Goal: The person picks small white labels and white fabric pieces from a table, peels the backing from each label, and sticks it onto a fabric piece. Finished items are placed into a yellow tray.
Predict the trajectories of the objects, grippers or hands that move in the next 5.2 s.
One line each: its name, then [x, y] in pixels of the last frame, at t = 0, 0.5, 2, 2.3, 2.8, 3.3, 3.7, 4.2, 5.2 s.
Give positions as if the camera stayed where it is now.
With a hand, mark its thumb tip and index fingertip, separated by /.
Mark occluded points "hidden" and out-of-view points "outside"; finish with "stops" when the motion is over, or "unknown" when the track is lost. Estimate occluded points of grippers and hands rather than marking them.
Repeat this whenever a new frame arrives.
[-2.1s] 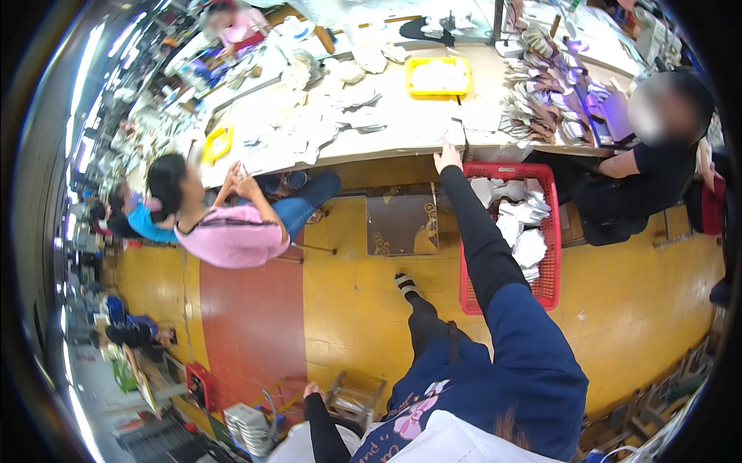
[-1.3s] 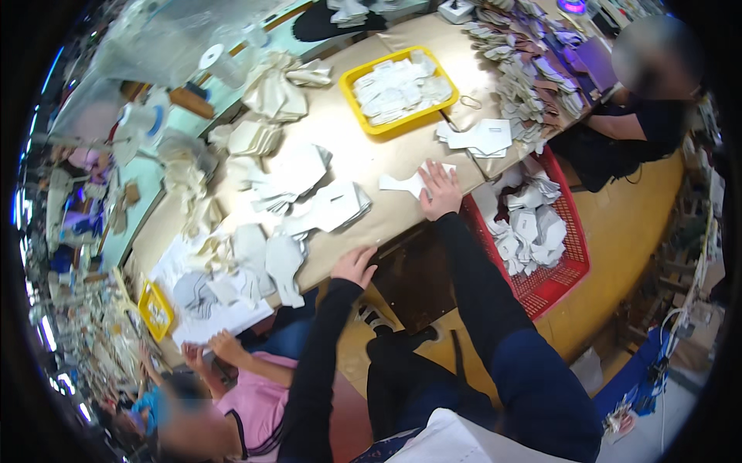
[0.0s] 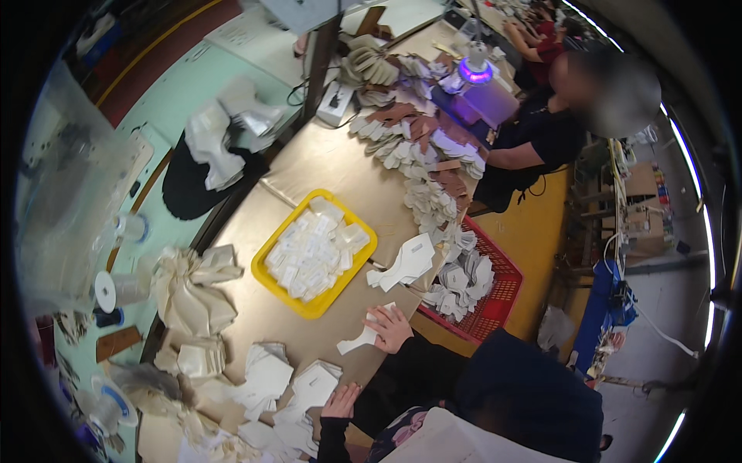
white shaped fabric piece with label window: [370, 331] [370, 331] [372, 329] [371, 326] [370, 325] [370, 326] [369, 326] [379, 329] [408, 265]
left hand: [350, 403]/[357, 388] [346, 401]/[345, 382] [377, 350]/[376, 339] [379, 333]/[375, 320] [382, 336]/[377, 322] [383, 337]/[378, 323] [379, 336]/[370, 324] [370, 332]/[360, 327] [317, 379]/[292, 377]
right hand: [379, 336]/[366, 320] [373, 333]/[362, 317] [384, 313]/[378, 292] [391, 314]/[389, 304] [395, 327]/[386, 316] [394, 326]/[386, 320] [388, 323]/[382, 313] [387, 325]/[384, 307] [426, 258]/[435, 233]

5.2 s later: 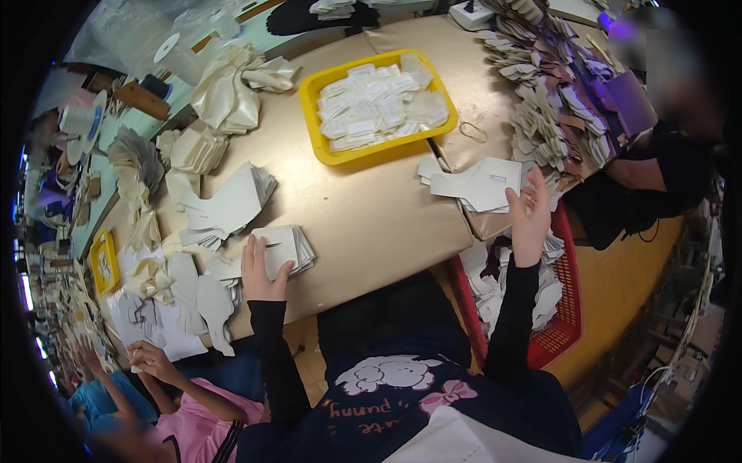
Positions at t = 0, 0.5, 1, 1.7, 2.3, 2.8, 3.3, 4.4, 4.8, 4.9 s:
small white label with peel-off backing: hidden [396, 108] [371, 171] [353, 232] [390, 245] [395, 254] [402, 256] [393, 247] [394, 250] [408, 263]
small white label: hidden hidden [386, 157] [372, 198] stops
left hand: [286, 264]/[261, 236] [275, 264]/[251, 236] [360, 214]/[337, 183] [338, 233]/[334, 220] [381, 251]/[377, 243] [382, 251]/[378, 248] [390, 252]/[387, 251] [387, 252]/[386, 245] [390, 256]/[392, 250] [391, 258]/[392, 251]
right hand: [506, 192]/[530, 166] [392, 112]/[394, 101] [391, 161]/[394, 152] [366, 231]/[362, 218] [394, 247]/[391, 243] [397, 251]/[398, 252] [401, 250]/[398, 248] [402, 260]/[404, 243] [406, 258]/[406, 244] [415, 247]/[415, 233]

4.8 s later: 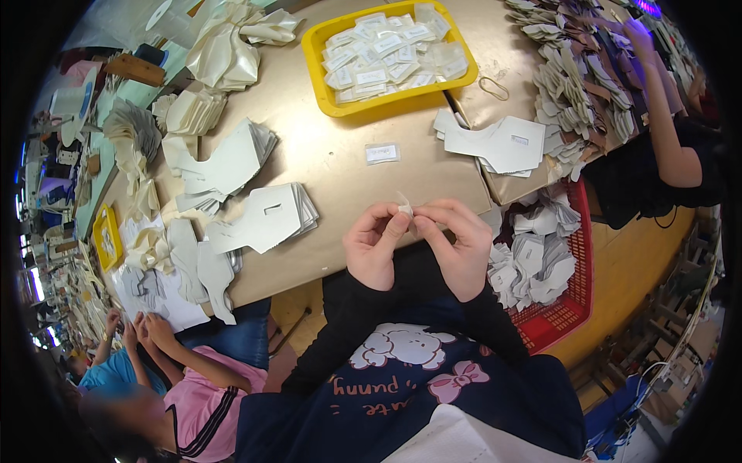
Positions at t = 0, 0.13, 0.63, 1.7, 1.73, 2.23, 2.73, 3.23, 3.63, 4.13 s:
small white label with peel-off backing: [406, 211] [420, 226] [408, 226] [424, 253] [429, 250] [440, 256] [439, 278] [436, 270] [457, 257] [443, 287]
left hand: [400, 218]/[403, 210] [402, 220]/[403, 211] [401, 229]/[397, 220] [410, 229]/[412, 223] [411, 229]/[414, 224] [432, 246]/[432, 257] [414, 258]/[423, 281] [406, 260]/[407, 286] [457, 260]/[443, 263] [436, 274]/[432, 294]
right hand: [418, 221]/[419, 205] [429, 209]/[429, 192] [420, 228]/[422, 222] [434, 238]/[431, 234] [436, 237]/[432, 233] [438, 254]/[429, 250] [442, 277]/[426, 279] [441, 270]/[422, 270] [450, 262]/[446, 256] [439, 284]/[454, 287]

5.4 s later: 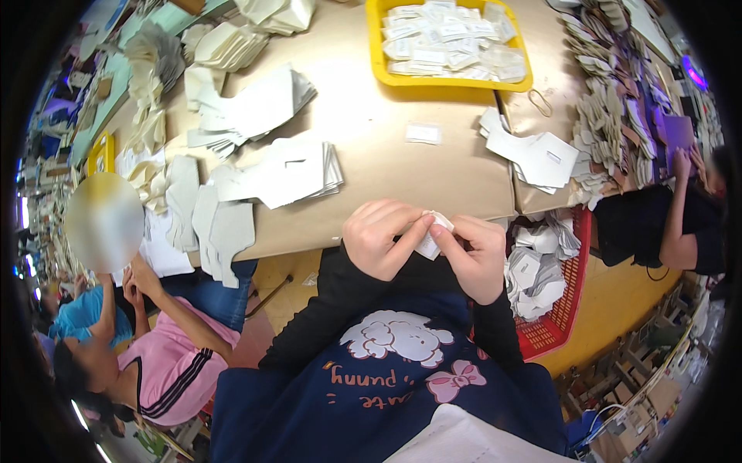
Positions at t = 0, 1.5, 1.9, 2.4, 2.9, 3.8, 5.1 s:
small white label with peel-off backing: [432, 235] [488, 198] [478, 207] [476, 216] [458, 222] [456, 215] [440, 246]
left hand: [424, 220]/[422, 215] [469, 220]/[481, 209] [463, 215]/[464, 207] [466, 213]/[458, 192] [456, 221]/[457, 210] [454, 216]/[456, 207] [445, 231]/[430, 241]
right hand: [435, 228]/[440, 235] [484, 215]/[483, 211] [478, 218]/[473, 218] [484, 221]/[478, 220] [470, 231]/[469, 223] [471, 225]/[469, 223] [449, 260]/[453, 269]

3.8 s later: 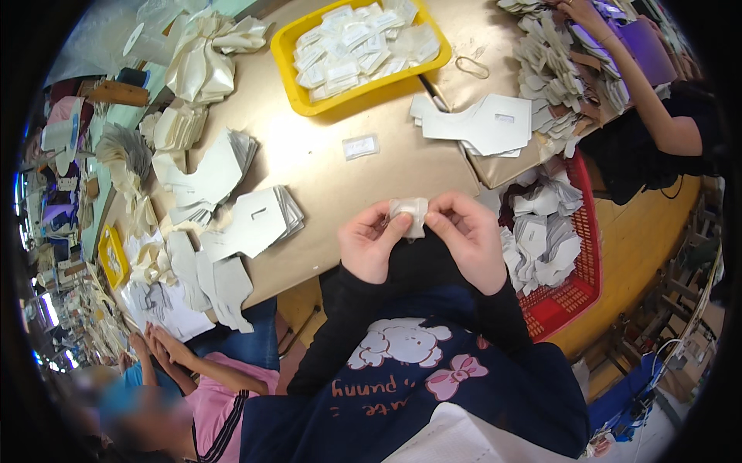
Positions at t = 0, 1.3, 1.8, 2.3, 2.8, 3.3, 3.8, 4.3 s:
small white label with peel-off backing: [408, 216] [389, 255] [392, 267] [423, 242] [406, 234] [414, 234] [394, 227] [407, 222]
left hand: [405, 219]/[408, 208] [389, 240]/[382, 252] [383, 263]/[403, 261] [405, 242]/[429, 227] [394, 236]/[417, 224] [395, 239]/[420, 233] [387, 237]/[408, 236] [415, 245]/[421, 243]
right hand: [426, 221]/[425, 220] [398, 267]/[411, 273] [406, 269]/[411, 285] [442, 232]/[449, 255] [420, 239]/[420, 256] [435, 237]/[431, 257] [405, 243]/[405, 268] [421, 234]/[419, 257]

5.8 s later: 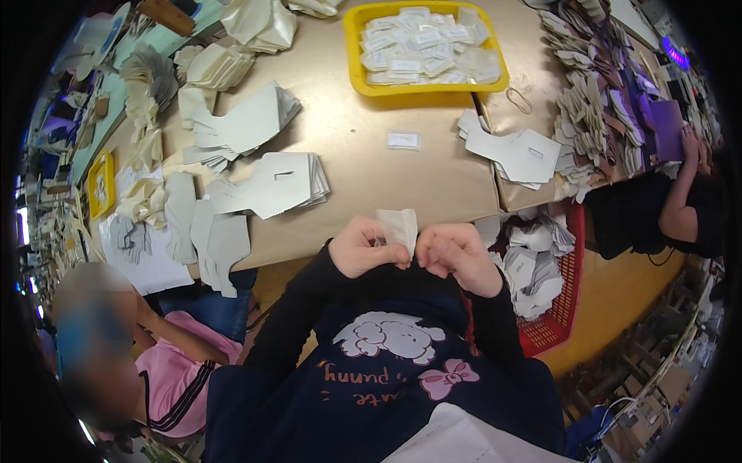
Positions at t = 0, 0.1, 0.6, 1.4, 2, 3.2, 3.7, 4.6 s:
small white label with peel-off backing: [399, 233] [402, 234] [419, 246] [429, 233] [434, 249] [412, 246] [417, 245] [401, 219]
left hand: [405, 257]/[404, 260] [406, 259]/[405, 260] [418, 267]/[419, 274] [428, 245]/[434, 254] [420, 239]/[441, 240] [404, 242]/[426, 239] [413, 239]/[430, 242] [390, 220]/[390, 208]
right hand: [426, 242]/[425, 267] [419, 251]/[419, 269] [426, 270]/[424, 281] [450, 229]/[434, 249] [450, 246]/[438, 261] [436, 241]/[443, 271] [437, 247]/[442, 269] [429, 232]/[436, 227]

